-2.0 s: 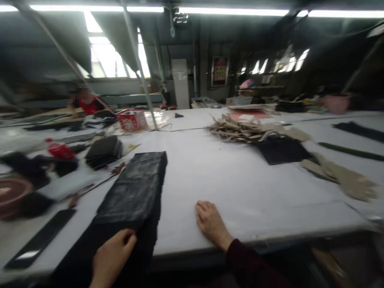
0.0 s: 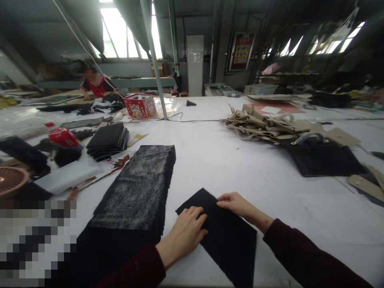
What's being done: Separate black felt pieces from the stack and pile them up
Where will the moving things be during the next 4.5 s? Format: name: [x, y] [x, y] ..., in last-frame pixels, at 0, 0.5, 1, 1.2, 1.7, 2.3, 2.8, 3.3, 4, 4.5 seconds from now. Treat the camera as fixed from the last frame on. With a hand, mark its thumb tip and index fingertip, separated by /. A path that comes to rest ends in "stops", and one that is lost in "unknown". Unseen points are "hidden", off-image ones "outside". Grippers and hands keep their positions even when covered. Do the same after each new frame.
black felt piece: [221, 230] [216, 230] [211, 227] [210, 225] [208, 223] [208, 222] [207, 223] [210, 228] [214, 231] [214, 229]
left hand: [204, 230]/[207, 218] [206, 209]/[207, 206] [204, 203]/[209, 192] [203, 203]/[208, 191] [202, 202]/[206, 191] [203, 202]/[207, 191] [199, 199]/[201, 187] [197, 198]/[205, 188] [199, 201]/[211, 192] [204, 204]/[215, 197]
right hand: [217, 204]/[217, 205] [213, 198]/[209, 196] [212, 201]/[207, 194] [211, 201]/[207, 194] [210, 202]/[206, 194] [210, 203]/[206, 194] [212, 203]/[206, 195] [209, 195]/[204, 191] [223, 208]/[216, 202] [229, 215]/[222, 209]

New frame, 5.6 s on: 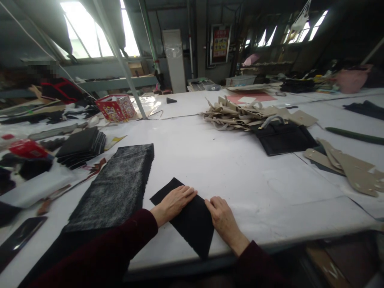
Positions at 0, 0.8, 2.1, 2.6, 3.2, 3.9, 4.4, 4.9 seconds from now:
black felt piece: [187, 214] [188, 212] [187, 208] [189, 212] [203, 203] [252, 173] [243, 168] [243, 168]
black felt piece: hidden hidden hidden hidden hidden hidden [70, 263] [58, 268]
left hand: [187, 199]/[198, 194] [193, 206]/[210, 201] [199, 213]/[211, 203] [170, 188]/[179, 180] [185, 183]/[182, 183] unknown
right hand: [210, 207]/[204, 203] [215, 211]/[210, 203] [217, 216]/[213, 206] [217, 213]/[213, 206] [230, 191]/[231, 193] [227, 175]/[231, 165] [194, 186]/[195, 177] [119, 243]/[109, 245]

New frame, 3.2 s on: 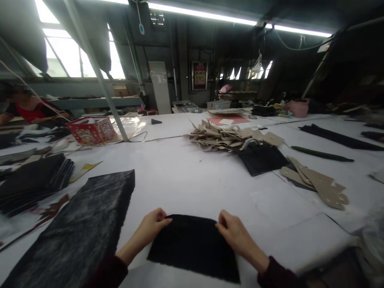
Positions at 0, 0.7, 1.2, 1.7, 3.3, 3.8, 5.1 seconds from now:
black felt piece: [192, 245] [239, 198] [234, 193] stops
black felt piece: hidden hidden outside outside [136, 285] [174, 279] [165, 270]
right hand: [220, 223]/[221, 226] [216, 202]/[219, 190] [181, 223]/[182, 210] outside unknown

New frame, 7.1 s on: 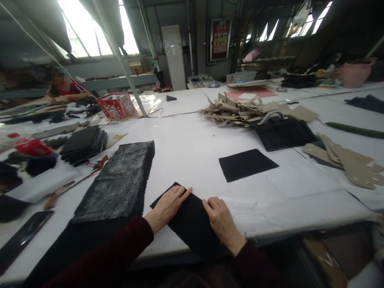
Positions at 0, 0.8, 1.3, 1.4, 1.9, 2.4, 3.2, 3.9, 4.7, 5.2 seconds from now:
black felt piece: [190, 221] [193, 222] [192, 221] [192, 220] [195, 219] [191, 218] [198, 199] [248, 162] [228, 164] [213, 166]
left hand: [179, 198]/[192, 190] [186, 203]/[199, 196] [191, 207]/[209, 201] [191, 207]/[210, 201] [192, 208]/[212, 203] [188, 208]/[205, 199] [188, 197]/[189, 198] [227, 158]/[226, 161] [208, 160]/[205, 158] [112, 237]/[114, 236]
right hand: [209, 208]/[202, 202] [217, 215]/[211, 207] [223, 218]/[215, 209] [224, 219]/[216, 210] [237, 227]/[227, 220] [218, 221]/[211, 205] [207, 213]/[207, 206] [259, 152]/[260, 153] unknown

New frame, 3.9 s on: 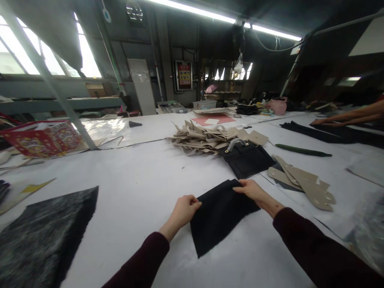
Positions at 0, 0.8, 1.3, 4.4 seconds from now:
black felt piece: [222, 213] [215, 212] [209, 212] [209, 212]
left hand: [198, 204]/[198, 207] [172, 216]/[168, 212] outside unknown

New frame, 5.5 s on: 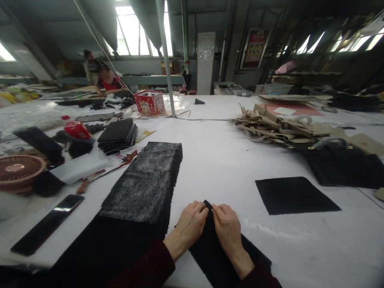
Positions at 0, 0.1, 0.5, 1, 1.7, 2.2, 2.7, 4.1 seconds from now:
black felt piece: [217, 250] [217, 248] [214, 243] [212, 240] [215, 247] [220, 256] [223, 262] [231, 261]
left hand: [206, 215]/[209, 215] [205, 214]/[209, 213] [204, 214]/[211, 204] [203, 213]/[210, 203] [203, 212]/[211, 202] [203, 217]/[212, 205] [204, 221]/[217, 209] [226, 240]/[244, 235]
right hand: [216, 210]/[212, 206] [215, 211]/[211, 205] [215, 213]/[210, 206] [215, 213]/[208, 206] [214, 212]/[209, 209] [221, 218]/[213, 213] [234, 231]/[225, 224] [263, 261]/[254, 249]

